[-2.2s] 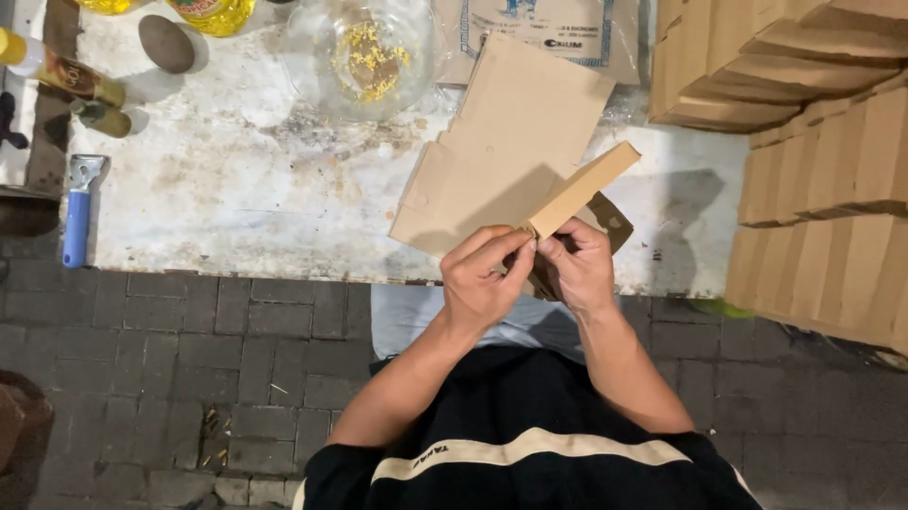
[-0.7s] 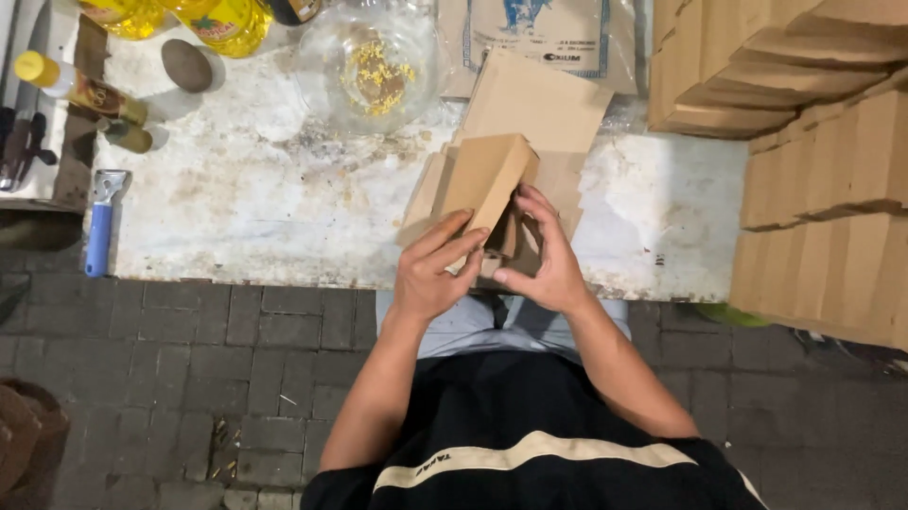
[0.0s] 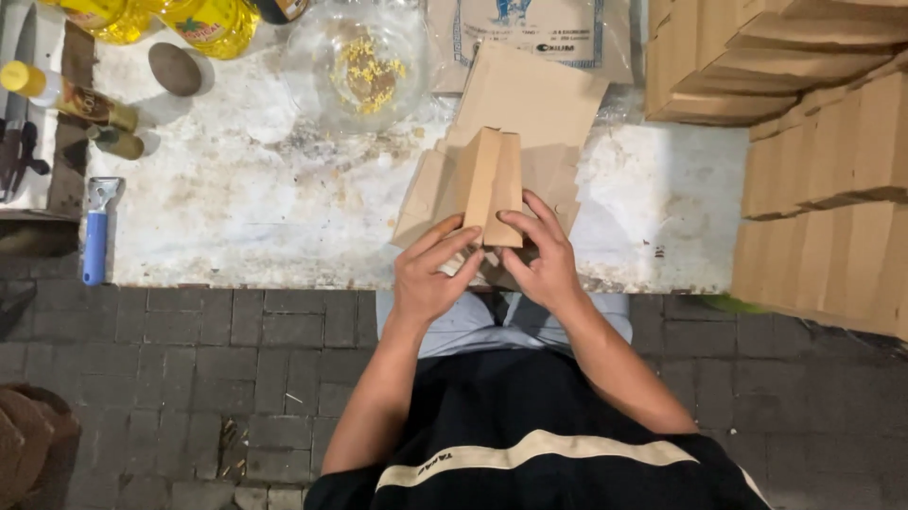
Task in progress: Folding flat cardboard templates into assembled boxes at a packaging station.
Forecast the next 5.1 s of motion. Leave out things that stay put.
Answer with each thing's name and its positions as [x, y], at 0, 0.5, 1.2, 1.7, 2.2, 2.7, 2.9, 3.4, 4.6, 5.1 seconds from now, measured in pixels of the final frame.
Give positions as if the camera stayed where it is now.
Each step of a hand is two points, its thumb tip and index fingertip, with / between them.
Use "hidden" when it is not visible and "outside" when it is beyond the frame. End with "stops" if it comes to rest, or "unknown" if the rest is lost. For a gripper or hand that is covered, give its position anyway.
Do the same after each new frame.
brown cardboard box: [490, 187] [544, 176] outside hidden hidden hidden hidden hidden hidden hidden
brown cardboard box template with two holes: [525, 127] [525, 127] [525, 127] [525, 127] [529, 164] [506, 165] [508, 160] [512, 154] [498, 170] [519, 147]
left hand: [480, 250]/[477, 232] [543, 262]/[534, 260] [803, 89]/outside [522, 296]/[543, 262] [535, 225]/[539, 222] [529, 282]/[523, 285] [503, 263]/[503, 268] [529, 265]/[530, 257] [536, 254]/[533, 246] [465, 246]/[466, 242]
right hand: [498, 245]/[503, 214] [552, 221]/[558, 194] [588, 265]/[588, 253] [577, 228]/[584, 208] [608, 224]/[592, 229] [550, 234]/[551, 229] [557, 233]/[559, 226] [544, 256]/[559, 233] [546, 260]/[561, 256] [593, 214]/[606, 192]

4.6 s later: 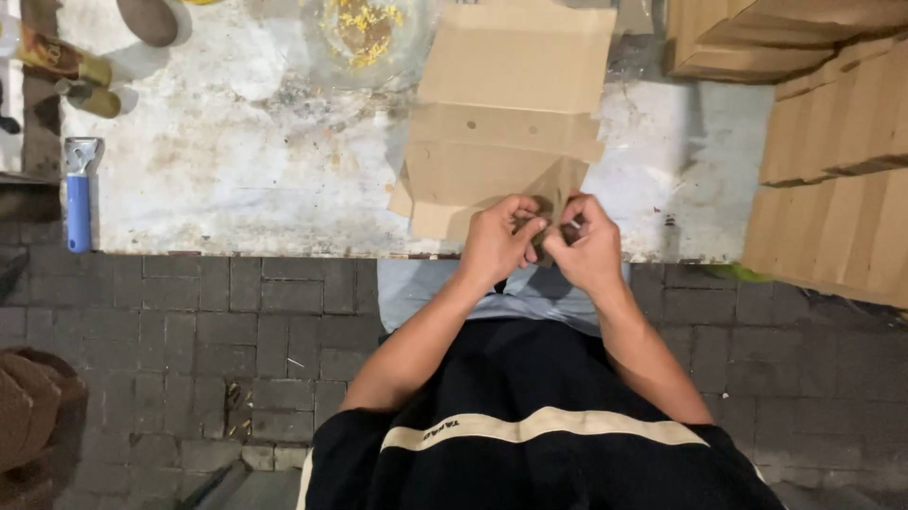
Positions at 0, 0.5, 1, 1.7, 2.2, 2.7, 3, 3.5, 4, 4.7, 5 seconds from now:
brown cardboard box template with two holes: [504, 127] [528, 101] [533, 105] [548, 95] [546, 114] [530, 121] [501, 111] [485, 129] [457, 155] [448, 164] [450, 165]
left hand: [541, 220]/[538, 212] [466, 211]/[467, 208] [485, 212]/[489, 213] [518, 214]/[520, 215] [495, 219]/[490, 226] [443, 200]/[437, 210] [560, 172]/[530, 137] [535, 174]/[541, 166] [534, 200]/[527, 193] [510, 209]/[508, 202] [512, 207]/[512, 205]
right hand: [550, 226]/[566, 222] [602, 178]/[618, 153] [544, 215]/[559, 229] [533, 223]/[536, 217] [510, 257]/[496, 207] [543, 193]/[597, 139] [524, 191]/[553, 153] [555, 184]/[560, 192] [538, 184]/[538, 191] [524, 194]/[527, 204] [518, 198]/[523, 204]

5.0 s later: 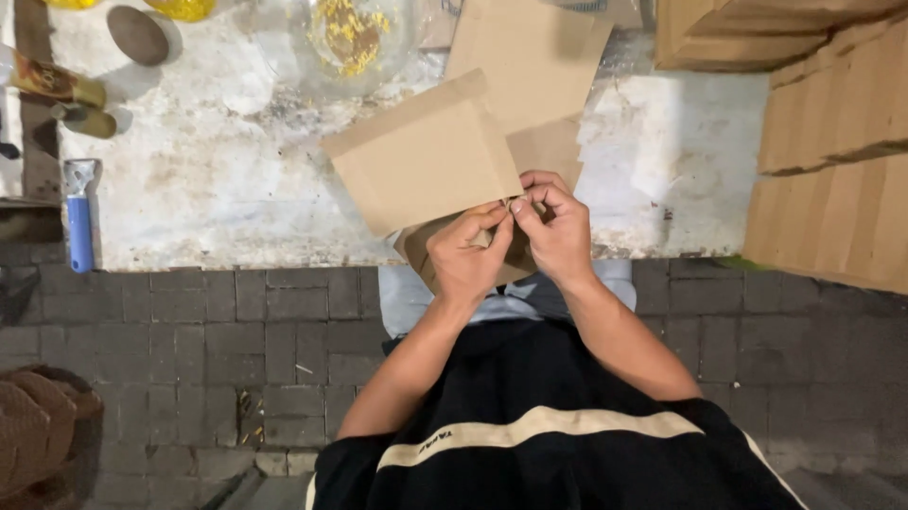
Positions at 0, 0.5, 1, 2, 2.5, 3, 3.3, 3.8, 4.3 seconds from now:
brown cardboard box template with two holes: [440, 176] [430, 181] [429, 196] [522, 155] [534, 141] [573, 207] [554, 208] [559, 227] [552, 197]
left hand: [508, 211]/[507, 209] [501, 217]/[499, 216] [511, 225]/[509, 217] [474, 222]/[416, 199] [515, 222]/[489, 220] [505, 218]/[502, 220] [509, 208]/[507, 209] [510, 220]/[506, 223] [506, 214]/[509, 217]
right hand: [513, 201]/[520, 207] [510, 206]/[521, 214] [507, 208]/[515, 213] [576, 174]/[588, 173] [542, 240]/[540, 208] [535, 208]/[526, 210] [517, 226]/[521, 215] [518, 218]/[518, 194] [503, 237]/[501, 205]

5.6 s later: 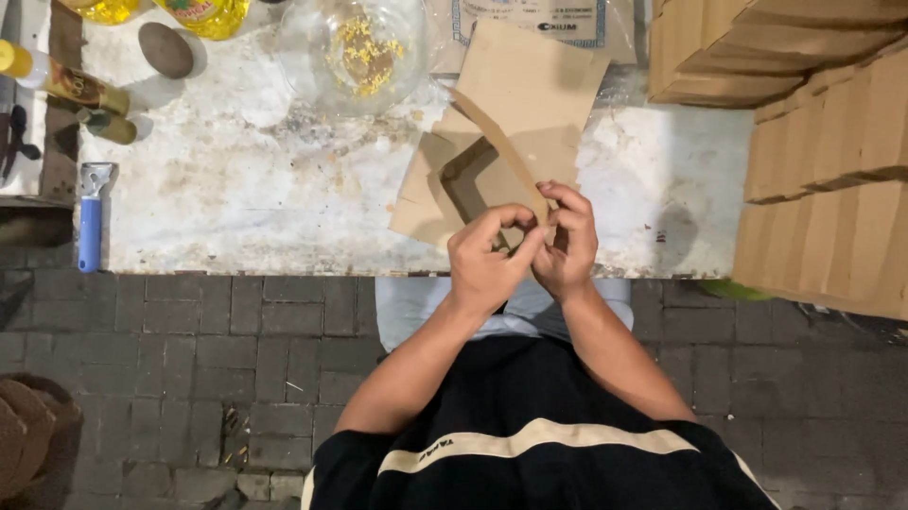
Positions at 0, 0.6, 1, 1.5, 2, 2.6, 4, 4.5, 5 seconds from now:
brown cardboard box template with two holes: [497, 177] [484, 173] [485, 168] [480, 173] [489, 177] [510, 154] [506, 174] [465, 175] [485, 178]
left hand: [540, 223]/[530, 213] [513, 225]/[491, 215] [509, 220]/[503, 217] [514, 226]/[509, 224] [529, 231]/[536, 226] [494, 203]/[489, 192] [505, 211]/[505, 213] [405, 214]/[394, 198] [460, 232]/[459, 208]
right hand: [522, 213]/[547, 224] [520, 228]/[523, 223] [527, 225]/[536, 223] [525, 229]/[532, 223] [530, 221]/[554, 191] [578, 218]/[573, 197] [510, 249]/[506, 200] [503, 232]/[536, 186] [481, 250]/[502, 194]

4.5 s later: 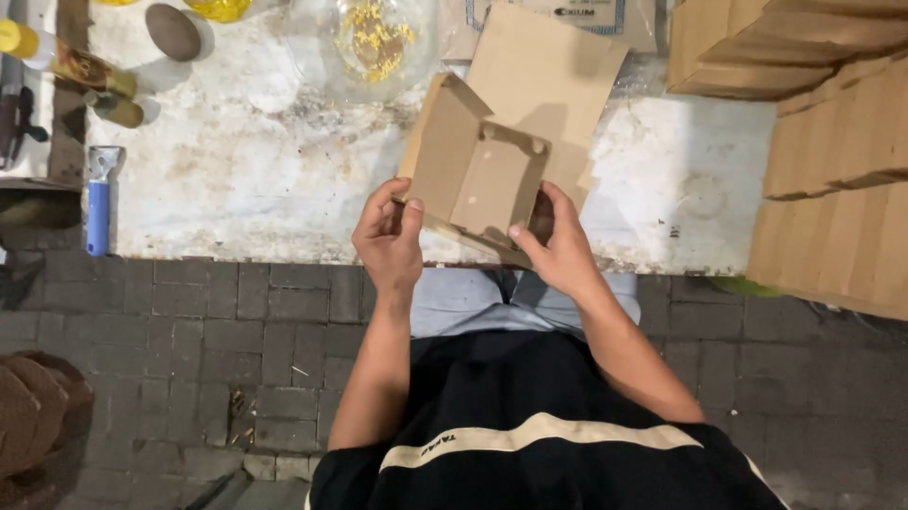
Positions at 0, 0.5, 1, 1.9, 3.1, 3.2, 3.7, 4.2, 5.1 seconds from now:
brown cardboard box template with two holes: [475, 167] [496, 171] [507, 167] outside hidden hidden hidden hidden hidden
brown cardboard box template: [536, 99] [536, 99] [536, 99] [536, 99] [536, 99] [536, 99] [529, 117] [496, 91] [492, 106]
left hand: [413, 206]/[403, 190] [469, 226]/[469, 202] [510, 232]/[498, 210] outside [533, 286]/[550, 244] [536, 276]/[547, 245] [542, 254]/[536, 252] [512, 225]/[507, 230] [531, 220]/[525, 204]
right hand: [512, 226]/[547, 180] [490, 245]/[513, 188] [516, 233]/[527, 188] [591, 215]/[587, 214] [594, 212]/[602, 186] [592, 211]/[602, 186] [568, 206]/[573, 201] [560, 194]/[563, 180] [536, 217]/[544, 203]

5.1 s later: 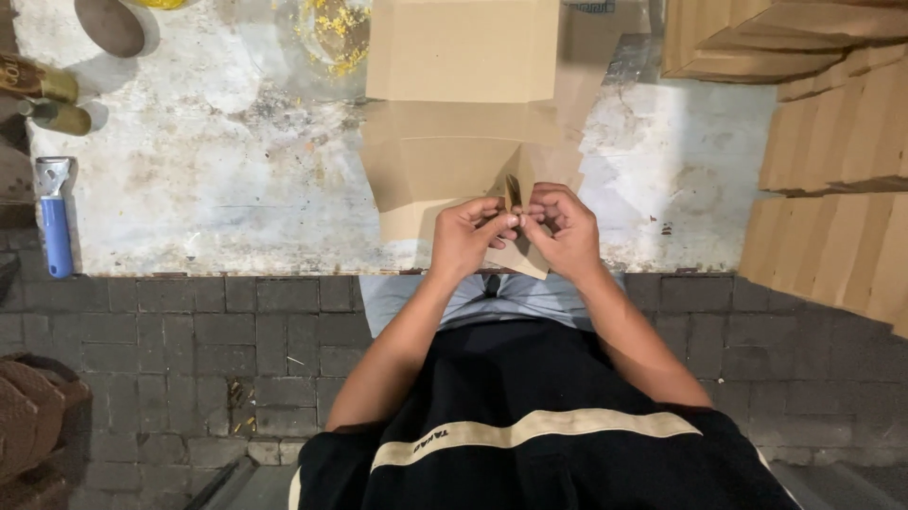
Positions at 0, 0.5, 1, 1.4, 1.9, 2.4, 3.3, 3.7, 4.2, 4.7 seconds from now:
brown cardboard box template: [461, 120] [471, 111] [470, 114] [478, 109] [471, 110] [503, 104] [502, 99] [501, 103] [490, 97] [490, 122]
left hand: [515, 218]/[509, 200] [506, 218]/[523, 187] outside [517, 435]/[532, 413] [426, 209]/[412, 209] [450, 209]/[449, 205] [490, 219]/[483, 206] [490, 218]/[488, 207] [487, 212]/[477, 212] [431, 218]/[424, 224]
right hand: [520, 215]/[529, 200] [526, 201]/[544, 203] [564, 176]/[576, 184] [574, 171]/[585, 173] [464, 248]/[463, 236] [515, 232]/[519, 238] [511, 220]/[507, 206] [513, 215]/[508, 202] [498, 239]/[483, 201] [533, 200]/[584, 147]

